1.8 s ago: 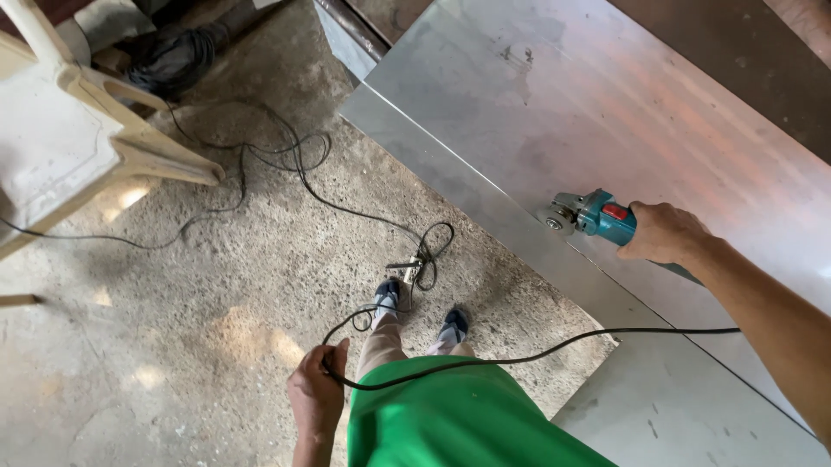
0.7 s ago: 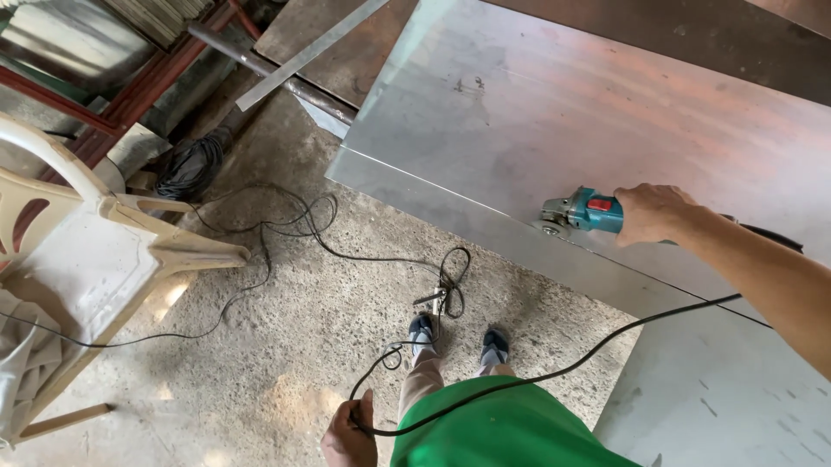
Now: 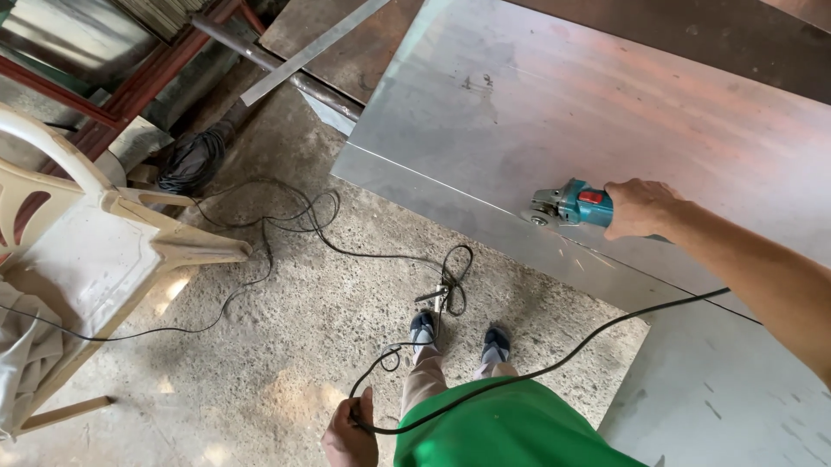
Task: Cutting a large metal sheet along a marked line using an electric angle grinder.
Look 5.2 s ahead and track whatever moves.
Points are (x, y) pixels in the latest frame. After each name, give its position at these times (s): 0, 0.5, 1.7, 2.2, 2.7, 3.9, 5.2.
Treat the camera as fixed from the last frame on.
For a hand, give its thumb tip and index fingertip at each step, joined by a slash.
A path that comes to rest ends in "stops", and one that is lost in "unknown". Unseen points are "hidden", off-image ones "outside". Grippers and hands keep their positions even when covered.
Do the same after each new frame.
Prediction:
teal angle grinder: (591, 206) (602, 214) (598, 202) (605, 182) (611, 162) (592, 198) (592, 195)
black power cord: (458, 402) (460, 401) (463, 399) (478, 382) (474, 371) (466, 392) (469, 389)
left hand: (367, 393)/(363, 410) (369, 393)/(364, 407) (372, 398)/(370, 406) (395, 364)/(394, 376) (384, 380)/(387, 378) (380, 386)/(377, 402) (383, 387)/(381, 403)
right hand: (614, 237)/(614, 207) (630, 244)/(623, 213) (624, 227)/(624, 199) unknown

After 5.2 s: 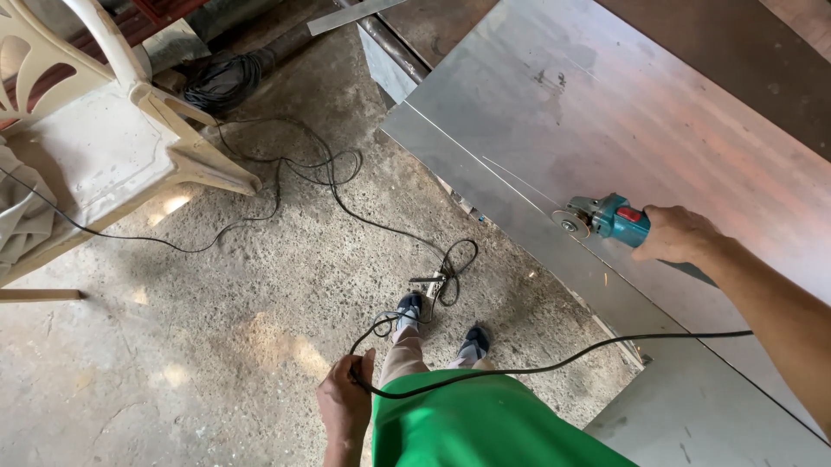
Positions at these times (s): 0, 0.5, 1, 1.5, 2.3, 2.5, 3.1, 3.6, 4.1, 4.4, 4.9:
teal angle grinder: (625, 224) (607, 208) (618, 217) (621, 219) (612, 209) (617, 213) (601, 198) (608, 209) (616, 210) (617, 212) (597, 201)
right hand: (640, 258)/(647, 232) (622, 244)/(631, 217) (630, 252)/(646, 231) (638, 254)/(645, 230) (628, 245)/(637, 220) (633, 247)/(639, 220) (616, 234)/(625, 209) (624, 243)/(632, 218) (629, 244)/(641, 222) (634, 247)/(644, 224) (613, 235)/(622, 213)

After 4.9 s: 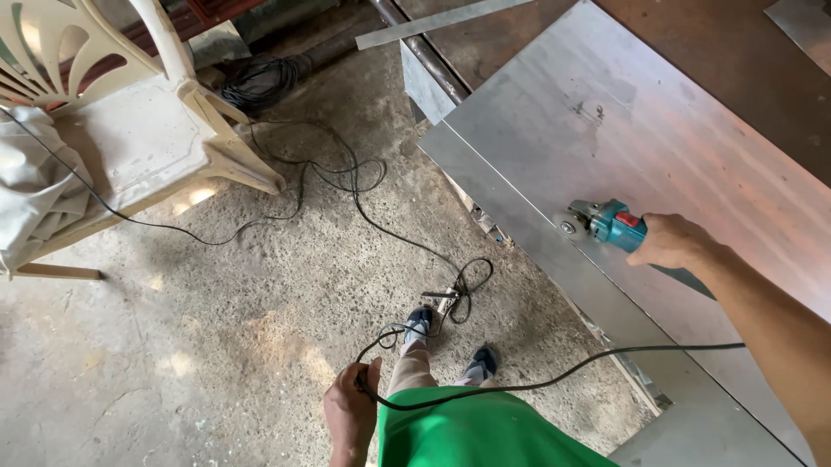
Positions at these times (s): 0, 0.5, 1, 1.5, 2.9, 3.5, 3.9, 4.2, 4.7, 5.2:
teal angle grinder: (622, 228) (626, 229) (629, 235) (636, 237) (623, 228) (623, 232) (614, 223) (619, 230) (614, 233) (604, 229)
right hand: (636, 264)/(647, 243) (638, 266)/(650, 243) (643, 273)/(654, 252) (650, 273)/(661, 251) (633, 264)/(646, 241) (634, 267)/(647, 243) (624, 258)/(639, 235) (629, 266)/(644, 244) (626, 268)/(637, 244) (618, 263)/(627, 238)

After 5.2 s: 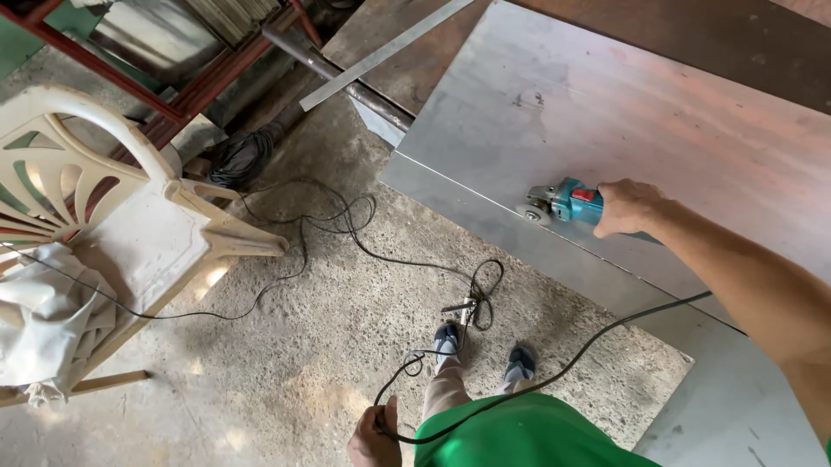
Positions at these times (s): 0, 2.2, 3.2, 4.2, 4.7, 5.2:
teal angle grinder: (582, 205) (626, 173) (596, 207) (582, 206) (585, 206) (592, 210)
black power cord: (480, 410) (498, 379) (484, 411) stops
left hand: (393, 401)/(388, 418) (403, 379)/(403, 378) (399, 399)/(396, 417) stops
right hand: (604, 234)/(607, 207) (639, 207)/(627, 188) (617, 237)/(622, 208) (602, 236)/(605, 205) (610, 237)/(614, 210) (615, 242)/(615, 211)

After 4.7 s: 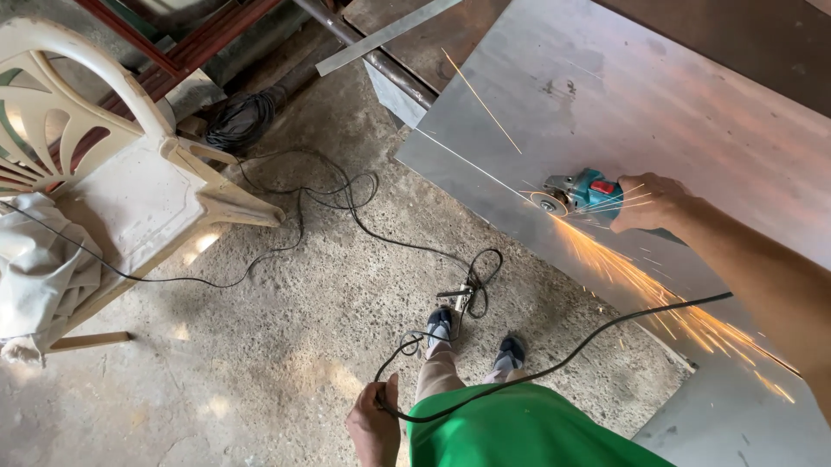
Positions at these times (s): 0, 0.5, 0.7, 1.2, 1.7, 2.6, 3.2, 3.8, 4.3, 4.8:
teal angle grinder: (599, 196) (605, 201) (607, 202) (583, 183) (582, 180) (596, 191) (580, 178) (597, 191) (596, 188) (585, 181)
right hand: (621, 229)/(627, 202) (626, 235)/(628, 203) (627, 236)/(632, 206) (602, 216)/(607, 188) (603, 210)/(608, 183) (615, 223)/(620, 194) (600, 210)/(607, 184) (615, 222)/(622, 194) (612, 220)/(621, 194) (600, 213)/(611, 188)

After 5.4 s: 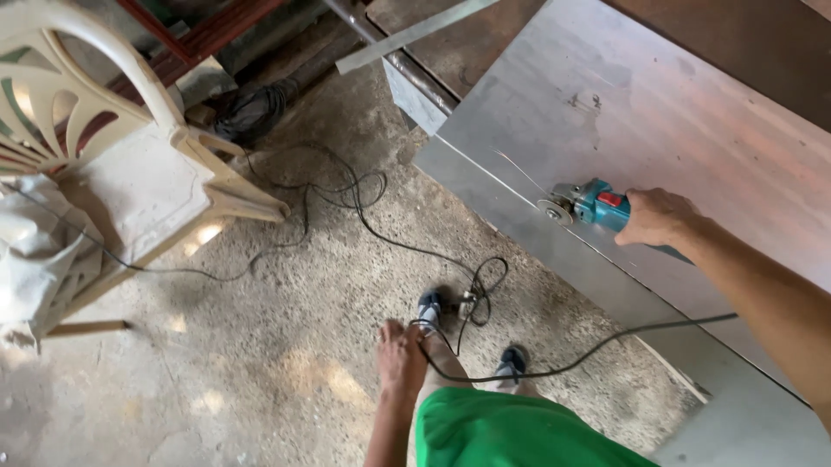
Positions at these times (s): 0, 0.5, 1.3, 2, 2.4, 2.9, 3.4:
teal angle grinder: (606, 210) (610, 222) (545, 181) (560, 189) (595, 208) (606, 215) (651, 251)
black power cord: (500, 377) (580, 330) stops
left hand: (429, 336)/(418, 336) (478, 248)/(478, 253) (486, 222)/(489, 232) (476, 215)/(476, 221) (478, 215)/(478, 222) (481, 224)/(481, 228) (552, 300)/(541, 312)
right hand: (624, 244)/(634, 215) (625, 254)/(635, 228) (554, 210)/(568, 177) (575, 219)/(578, 177) (613, 238)/(615, 204) (625, 244)/(626, 210) (644, 289)/(662, 269)

